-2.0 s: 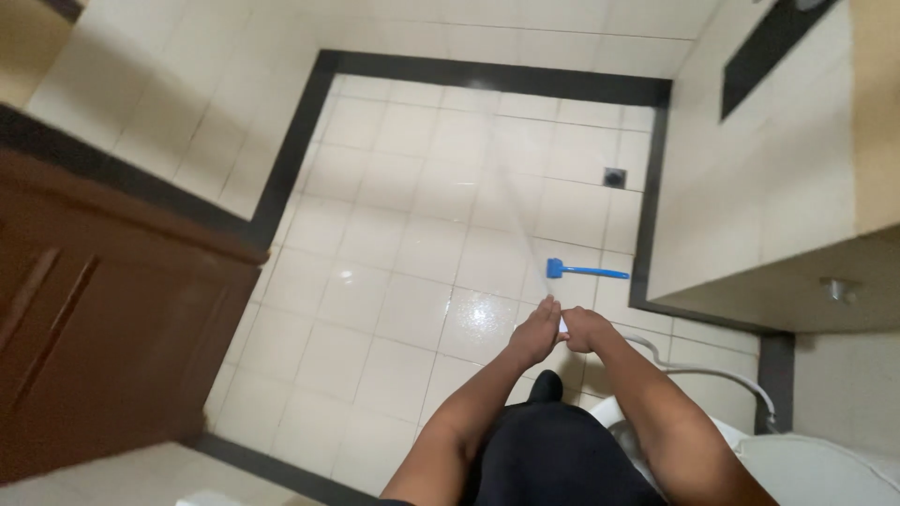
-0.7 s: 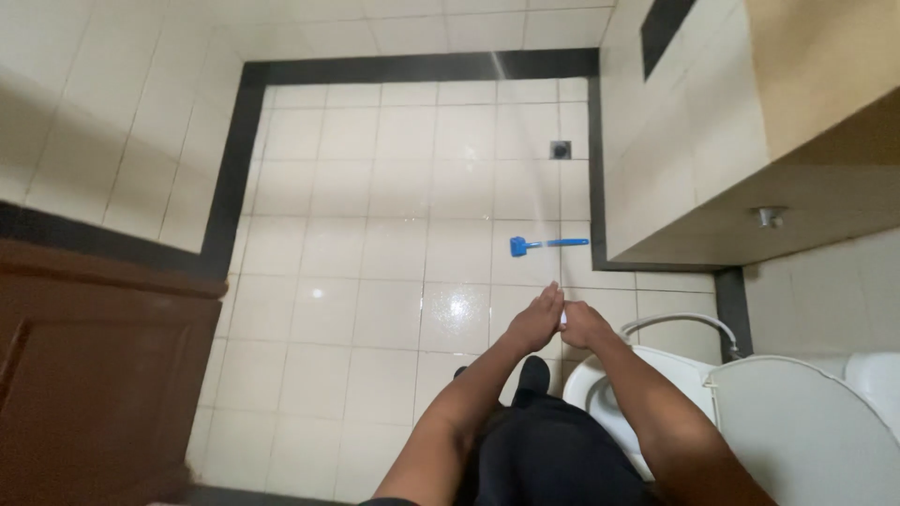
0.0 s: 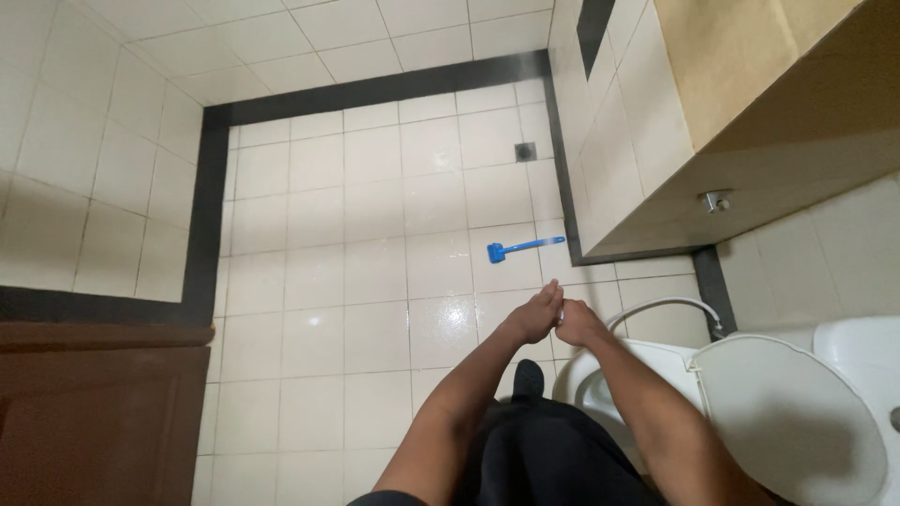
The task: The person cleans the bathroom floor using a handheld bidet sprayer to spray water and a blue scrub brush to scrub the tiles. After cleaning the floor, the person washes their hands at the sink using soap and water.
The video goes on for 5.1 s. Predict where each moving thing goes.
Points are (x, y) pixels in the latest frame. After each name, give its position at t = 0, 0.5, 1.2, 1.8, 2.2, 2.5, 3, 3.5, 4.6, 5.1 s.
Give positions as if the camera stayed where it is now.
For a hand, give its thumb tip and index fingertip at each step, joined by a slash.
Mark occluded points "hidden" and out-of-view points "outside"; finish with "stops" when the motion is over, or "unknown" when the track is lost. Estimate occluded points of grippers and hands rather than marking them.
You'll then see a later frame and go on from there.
white handheld bidet sprayer: (560, 315) (563, 319) (518, 316) (501, 316) (492, 317) (487, 323) (485, 332) (500, 334) (537, 330) (550, 329)
left hand: (557, 322)/(561, 288) (561, 327)/(562, 293) (524, 327)/(506, 296) (508, 325)/(483, 298) (502, 327)/(473, 302) (496, 333)/(466, 309) (496, 341)/(466, 318) (508, 341)/(483, 318) (542, 341)/(526, 314) (555, 339)/(544, 309)
right hand: (560, 325)/(561, 317) (563, 328)/(566, 321) (525, 329)/(517, 321) (510, 327)/(500, 316) (504, 328)/(492, 321) (500, 333)/(487, 324) (499, 341)/(490, 336) (512, 342)/(509, 340) (547, 346)/(544, 341) (561, 345)/(557, 338)

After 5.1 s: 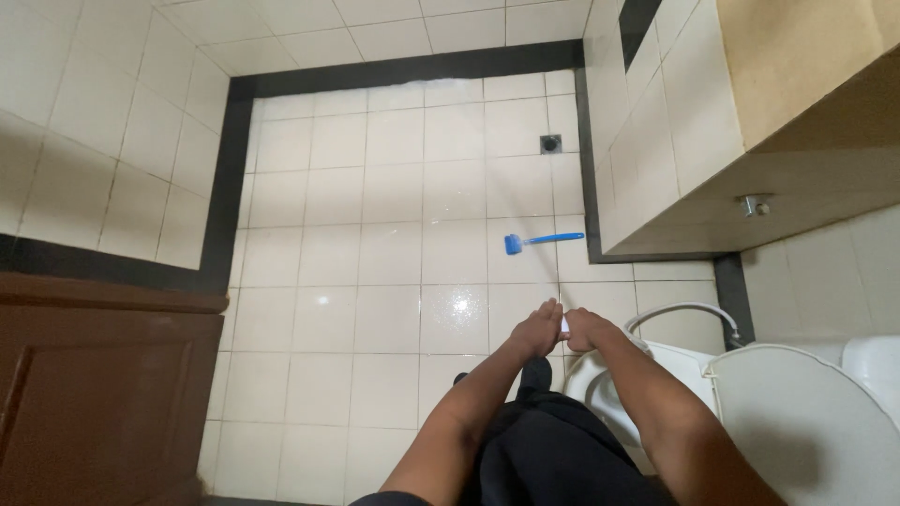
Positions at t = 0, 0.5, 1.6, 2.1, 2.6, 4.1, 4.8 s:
white handheld bidet sprayer: (564, 325) (540, 316) (510, 309) (532, 299) (562, 299) (530, 297) (527, 302)
left hand: (568, 336)/(559, 305) (545, 325)/(531, 296) (514, 319)/(494, 289) (533, 309)/(523, 275) (553, 305)/(560, 272) (529, 309)/(521, 274) (529, 311)/(512, 277)
right hand: (574, 341)/(570, 335) (552, 330)/(545, 323) (513, 322)/(506, 303) (536, 312)/(531, 294) (556, 311)/(562, 296) (531, 311)/(531, 296) (530, 312)/(525, 294)

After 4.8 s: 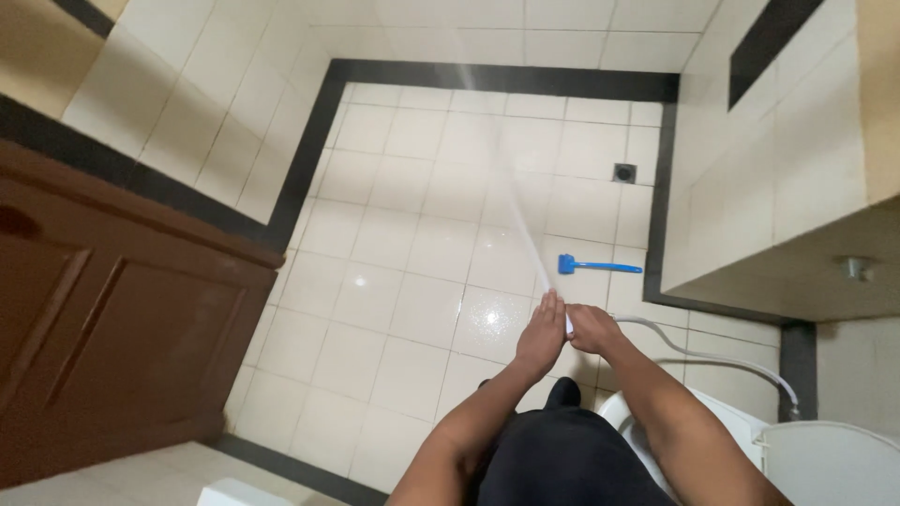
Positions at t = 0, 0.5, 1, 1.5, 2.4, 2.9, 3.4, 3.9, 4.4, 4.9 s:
white handheld bidet sprayer: (568, 325) (547, 329) (542, 334) (578, 326) (574, 334) (544, 334) (535, 340) (553, 334) (591, 323) (638, 333)
left hand: (570, 334)/(559, 297) (553, 341)/(533, 306) (547, 346)/(531, 310) (578, 336)/(579, 299) (578, 345)/(571, 307) (552, 346)/(534, 312) (545, 350)/(525, 318) (559, 346)/(544, 310) (588, 328)/(593, 292) (636, 325)/(649, 310)
right hand: (569, 336)/(568, 317) (552, 342)/(544, 323) (543, 347)/(541, 329) (576, 336)/(577, 324) (574, 344)/(571, 331) (549, 347)/(543, 336) (545, 353)/(536, 340) (557, 346)/(551, 334) (579, 331)/(586, 314) (631, 329)/(641, 314)

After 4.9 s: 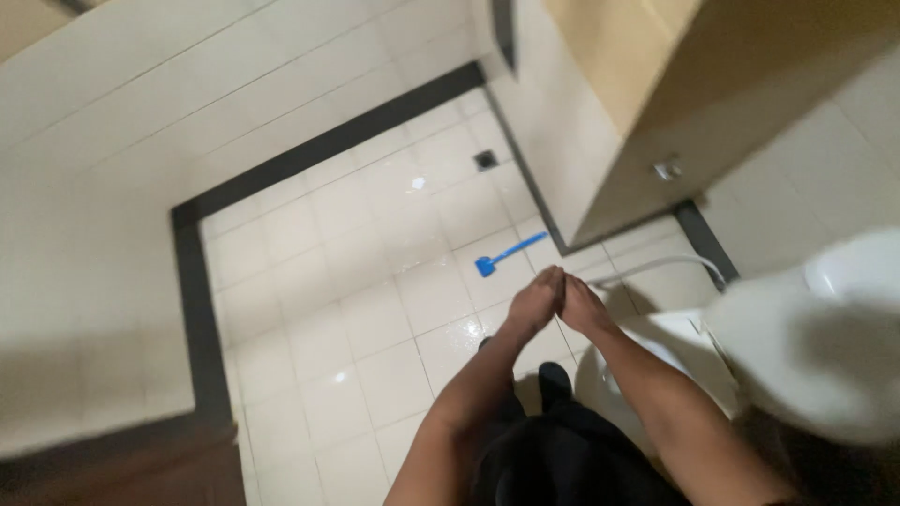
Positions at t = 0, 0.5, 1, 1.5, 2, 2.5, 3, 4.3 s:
white handheld bidet sprayer: (562, 292) (611, 283) (647, 255) (684, 208) (697, 187) hidden hidden (684, 163)
left hand: (555, 289)/(558, 270) (600, 281)/(617, 258) (638, 255)/(655, 233) (684, 199)/(701, 183) (691, 179)/(707, 167) (678, 174)/(697, 152) (686, 166)/(707, 142) (687, 245)/(714, 226)
right hand: (555, 293)/(556, 275) (604, 290)/(616, 271) (638, 253)/(654, 238) (680, 209)/(696, 190) (691, 187)/(709, 168) (673, 172)/(692, 157) (696, 155)/(699, 143) (685, 251)/(720, 235)

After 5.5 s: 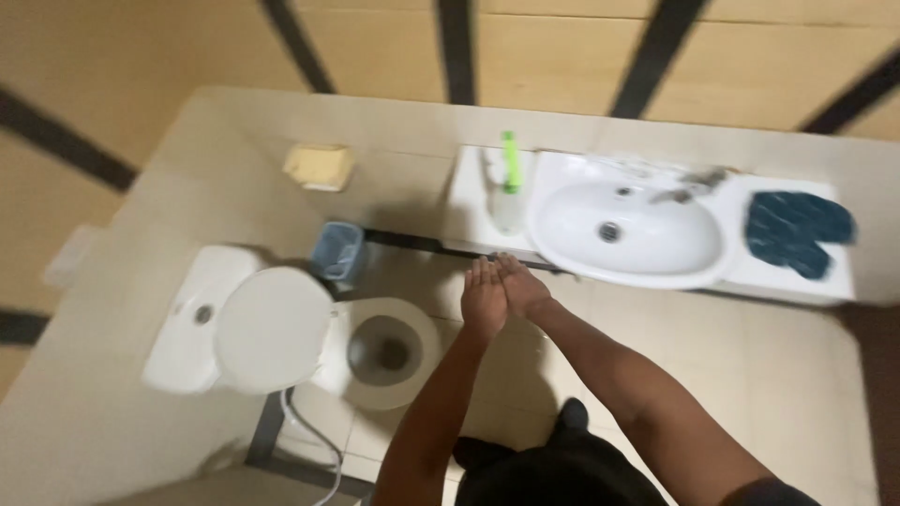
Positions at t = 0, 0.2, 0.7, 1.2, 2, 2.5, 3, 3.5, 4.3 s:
left hand: (498, 283)/(490, 258) (564, 273)/(561, 246) (660, 250)/(655, 228) (680, 232)/(679, 204) (682, 197)/(682, 177) (697, 188)/(698, 170) (696, 197)/(692, 179) (672, 222)/(663, 199) (655, 209)/(657, 189)
right hand: (502, 294)/(492, 260) (566, 274)/(562, 245) (662, 256)/(666, 228) (685, 229)/(686, 203) (697, 189)/(706, 157) (710, 184)/(722, 152) (711, 191)/(723, 154) (693, 225)/(705, 192) (672, 201)/(668, 177)

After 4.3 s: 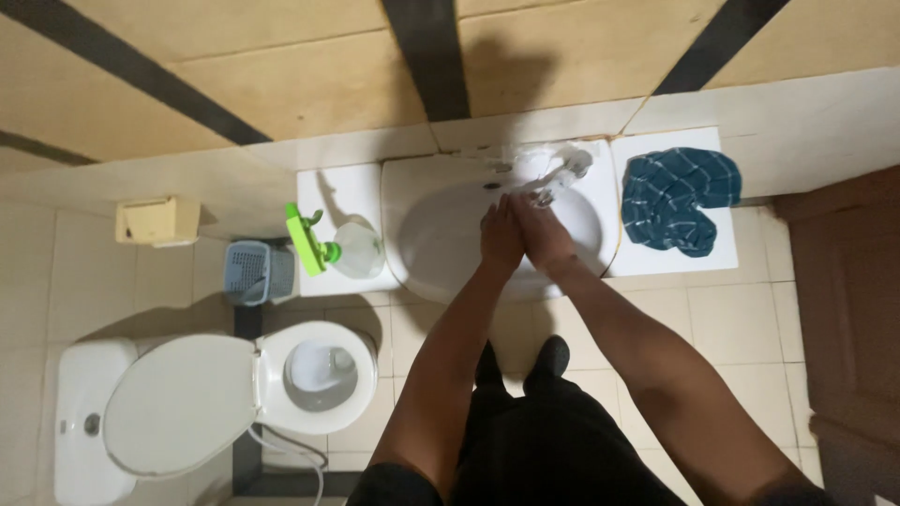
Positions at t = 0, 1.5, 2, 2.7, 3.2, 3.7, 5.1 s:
left hand: (520, 221)/(517, 197) (528, 225)/(530, 196) (528, 220)/(527, 192) (546, 231)/(547, 209) (548, 228)/(545, 210) (528, 221)/(531, 191) (543, 244)/(544, 211)
right hand: (525, 224)/(516, 195) (522, 238)/(503, 205) (528, 231)/(525, 199) (517, 244)/(512, 206) (516, 243)/(511, 206) (540, 238)/(533, 208) (526, 221)/(528, 195)

